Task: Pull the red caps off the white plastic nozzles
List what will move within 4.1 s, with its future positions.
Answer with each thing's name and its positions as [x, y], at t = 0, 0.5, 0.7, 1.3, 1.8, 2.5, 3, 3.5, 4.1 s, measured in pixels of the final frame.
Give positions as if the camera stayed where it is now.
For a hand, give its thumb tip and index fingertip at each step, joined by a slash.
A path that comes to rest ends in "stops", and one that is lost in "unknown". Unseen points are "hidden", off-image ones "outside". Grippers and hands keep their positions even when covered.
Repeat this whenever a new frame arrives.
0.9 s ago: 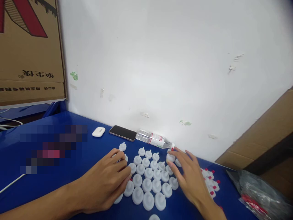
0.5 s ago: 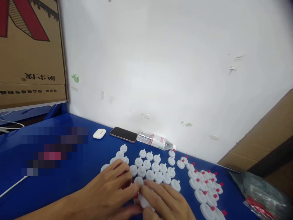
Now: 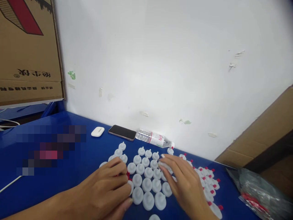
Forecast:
white plastic nozzle: [165, 166] [166, 160] stops
white plastic nozzle: [179, 162] [179, 162] [179, 162] [184, 161] [137, 207] [169, 167] [176, 166] [180, 166] [180, 166]
white plastic nozzle: [183, 158] [183, 158] [183, 158] [183, 158] [183, 158] [183, 158] hidden hidden [189, 152]
left hand: [130, 197]/[124, 211] [128, 176]/[123, 187] [127, 175]/[125, 183] [125, 172]/[120, 183] [128, 197]/[129, 203] [121, 182]/[125, 189] [126, 170]/[120, 183] [124, 173]/[119, 183] [125, 167]/[120, 178]
right hand: [166, 168]/[161, 162] [175, 159]/[168, 153] [183, 154]/[178, 155] [177, 156]/[178, 154] [140, 198]/[134, 213] [171, 169]/[165, 174] [180, 156]/[178, 161] [185, 156]/[182, 153] [186, 155]/[182, 146]

